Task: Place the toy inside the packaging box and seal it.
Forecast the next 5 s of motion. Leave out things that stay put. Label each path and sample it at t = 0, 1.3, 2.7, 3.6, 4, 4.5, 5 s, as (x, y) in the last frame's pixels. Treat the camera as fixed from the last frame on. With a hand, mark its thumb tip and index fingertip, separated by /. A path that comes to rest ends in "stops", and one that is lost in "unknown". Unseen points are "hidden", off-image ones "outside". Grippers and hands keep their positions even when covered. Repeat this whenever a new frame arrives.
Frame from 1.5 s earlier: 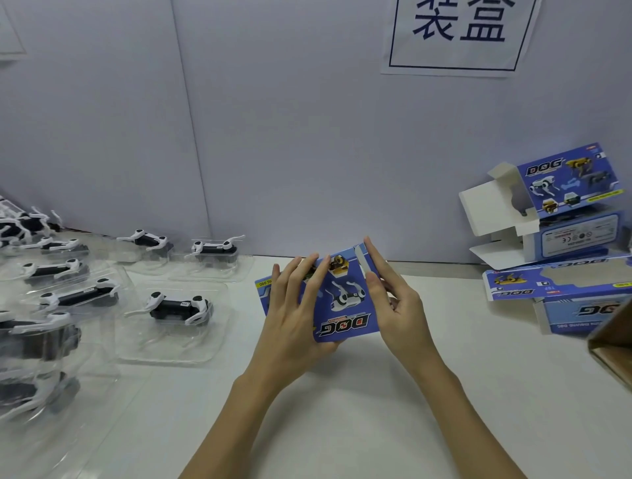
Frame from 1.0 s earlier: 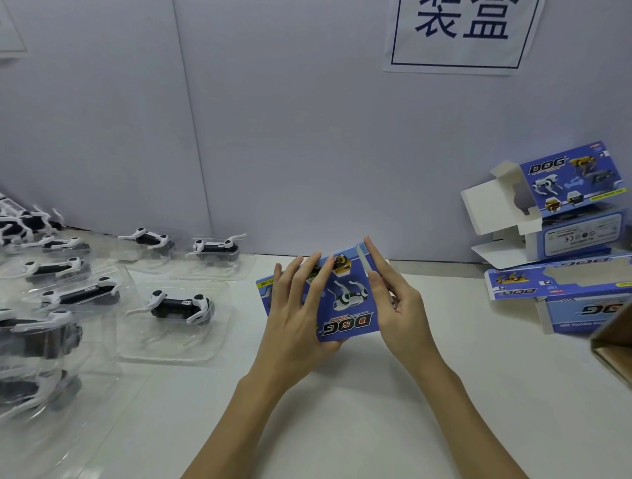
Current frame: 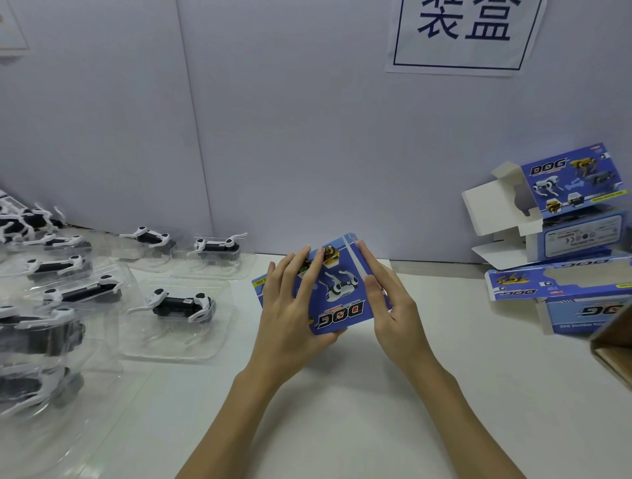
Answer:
blue DOG box with toy inside: (321, 288) (308, 288) (302, 285) (307, 280) (317, 290) (317, 288) (322, 279)
left hand: (350, 322)/(317, 252) (355, 318)/(335, 271) (343, 314)/(303, 245) (347, 309)/(288, 245) (357, 323)/(311, 250) (354, 321)/(307, 249) (346, 319)/(298, 251)
right hand: (365, 281)/(365, 249) (356, 285)/(351, 256) (334, 302)/(337, 255) (343, 295)/(349, 255) (347, 292)/(360, 253) (344, 295)/(354, 252) (357, 282)/(363, 251)

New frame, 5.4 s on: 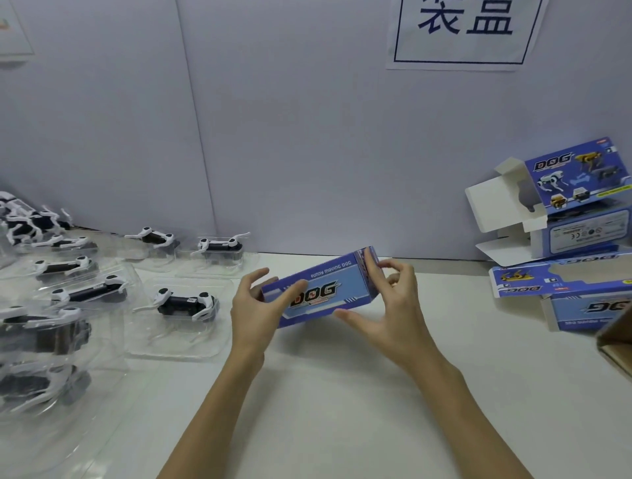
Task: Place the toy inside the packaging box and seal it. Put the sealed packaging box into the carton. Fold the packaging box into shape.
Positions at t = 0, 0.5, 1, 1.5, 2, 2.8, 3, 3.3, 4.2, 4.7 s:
blue DOG box with toy inside: (319, 289) (344, 282) (334, 284) (331, 281) (331, 286) hidden hidden hidden hidden hidden
blue DOG window box: (584, 290) (584, 290) (584, 290) (584, 290) (584, 290) (584, 290) (596, 288) (549, 295) (364, 313) (354, 309)
left hand: (301, 282)/(270, 266) (319, 279)/(310, 262) (312, 277)/(303, 262) (301, 276)/(301, 271) (309, 286)/(299, 271) (300, 281)/(321, 297) (302, 281)/(324, 298) (304, 281)/(324, 299) (356, 307)/(325, 252) (350, 305)/(312, 246)
right hand: (338, 310)/(369, 249) (383, 265)/(389, 256) (374, 273)/(365, 283) (386, 265)/(374, 276) (371, 283)/(366, 309) (501, 289)/(501, 283) (484, 311)/(492, 304) (467, 295)/(474, 272) (400, 255)/(427, 218) (378, 268)/(393, 241)

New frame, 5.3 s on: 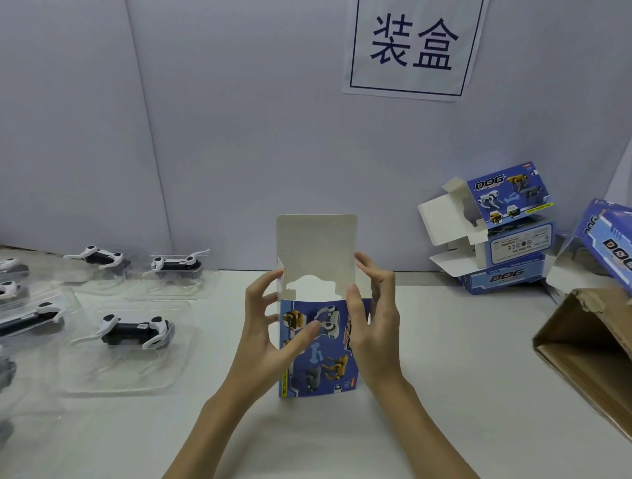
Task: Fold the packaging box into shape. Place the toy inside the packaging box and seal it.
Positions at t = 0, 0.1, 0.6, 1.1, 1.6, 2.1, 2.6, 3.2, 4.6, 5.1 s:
blue DOG window box: (319, 334) (318, 337) (320, 349) (309, 347) (312, 346) (315, 343) (316, 341) (315, 341) (268, 300) (264, 299)
left hand: (320, 323)/(283, 270) (319, 317)/(282, 271) (327, 324)/(301, 277) (297, 303)/(291, 287) (315, 306)/(305, 300) (308, 305)/(297, 291) (296, 304)/(281, 272) (289, 297)/(290, 280) (305, 351)/(314, 321) unknown
right hand: (352, 284)/(359, 265) (358, 283)/(360, 269) (369, 279)/(353, 263) (350, 283)/(334, 287) (353, 285)/(335, 286) (351, 283)/(347, 267) (355, 276)/(355, 258) (349, 282)/(334, 269) (316, 310)/(307, 305) (139, 338)/(158, 302)

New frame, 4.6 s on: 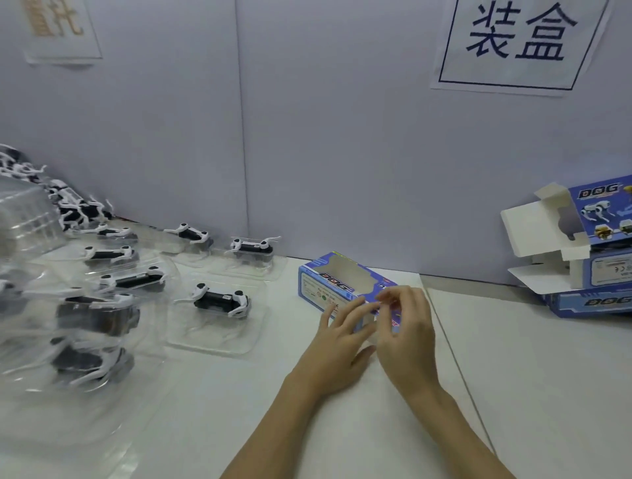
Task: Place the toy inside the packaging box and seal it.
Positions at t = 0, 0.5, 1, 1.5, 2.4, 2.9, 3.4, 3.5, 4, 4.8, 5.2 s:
blue DOG window box: (348, 288) (343, 288) (338, 288) (324, 281) (332, 275) (353, 285) (359, 287) (359, 287) (359, 288) (374, 303) (376, 298)
robot dog toy in clear tray: (218, 304) (216, 305) (338, 237) (409, 309) (417, 321) (388, 344) (399, 345) (398, 343) (409, 336) (401, 329) (381, 300)
right hand: (389, 306)/(381, 299) (225, 307)/(240, 278) (343, 247)/(358, 236) (409, 316)/(403, 304) (416, 317)/(402, 297) (391, 339)/(380, 309) (404, 338)/(393, 306) (405, 337)/(396, 304) (411, 327)/(416, 300) (436, 318)/(447, 290) (411, 307)/(407, 283)

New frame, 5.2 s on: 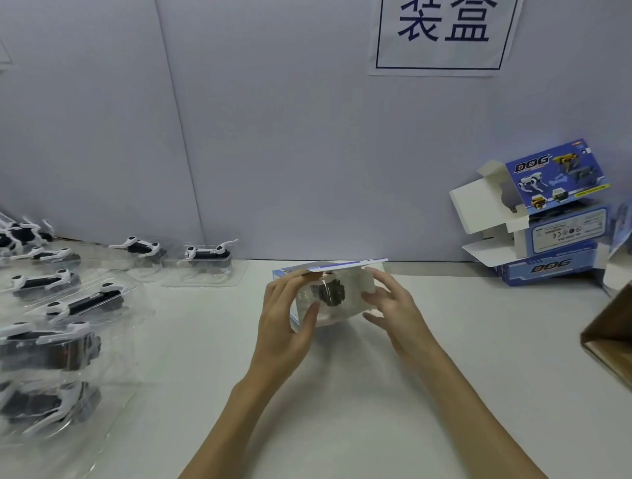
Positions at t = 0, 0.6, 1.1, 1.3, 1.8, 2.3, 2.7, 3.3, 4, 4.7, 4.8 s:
blue DOG window box: (328, 291) (340, 285) (337, 321) (342, 324) (343, 324) (343, 322) (340, 309) (303, 297) (304, 301) (296, 304) (293, 303)
robot dog toy in clear tray: (331, 292) (342, 285) (333, 271) (340, 276) (339, 276) hidden hidden hidden hidden hidden hidden
left hand: (313, 302)/(315, 274) (341, 320)/(324, 265) (320, 294)/(304, 251) (332, 299)/(325, 270) (330, 287)/(324, 283) (330, 287)/(311, 258) (351, 317)/(305, 254) (330, 335)/(305, 254) (353, 338)/(313, 262) (346, 336)/(312, 260) (344, 334)/(308, 259)
right hand: (365, 296)/(359, 272) (373, 270)/(379, 253) (362, 274)/(365, 239) (382, 260)/(362, 262) (381, 260)/(397, 221) (386, 267)/(376, 269) (369, 269)/(366, 254) (341, 286)/(350, 266) (346, 285)/(350, 250) (325, 299)/(334, 256) (329, 297)/(340, 253)

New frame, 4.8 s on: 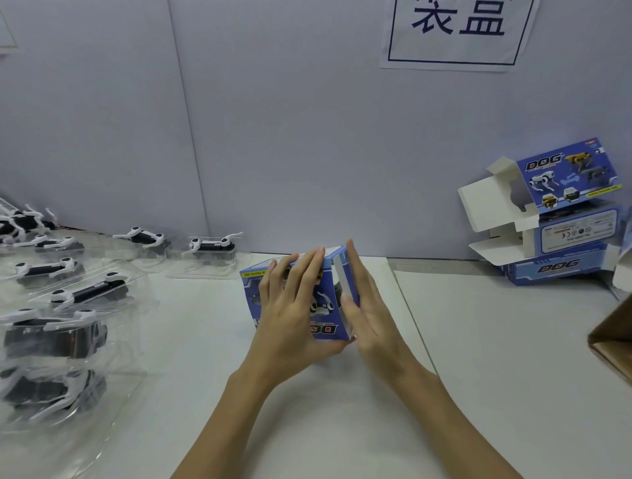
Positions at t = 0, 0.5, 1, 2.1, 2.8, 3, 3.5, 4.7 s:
blue DOG window box: (302, 296) (298, 294) (300, 293) (295, 281) (294, 283) (291, 283) (296, 279) (306, 286)
left hand: (353, 328)/(318, 252) (357, 323)/(308, 247) (357, 319)/(329, 257) (342, 298)/(306, 248) (345, 301)/(313, 265) (343, 302)/(309, 265) (340, 313)/(294, 236) (347, 315)/(307, 244)
right hand: (339, 291)/(351, 246) (344, 291)/(346, 254) (345, 290)/(345, 252) (335, 289)/(329, 254) (339, 285)/(337, 253) (337, 288)/(332, 254) (328, 297)/(342, 250) (334, 295)/(344, 251)

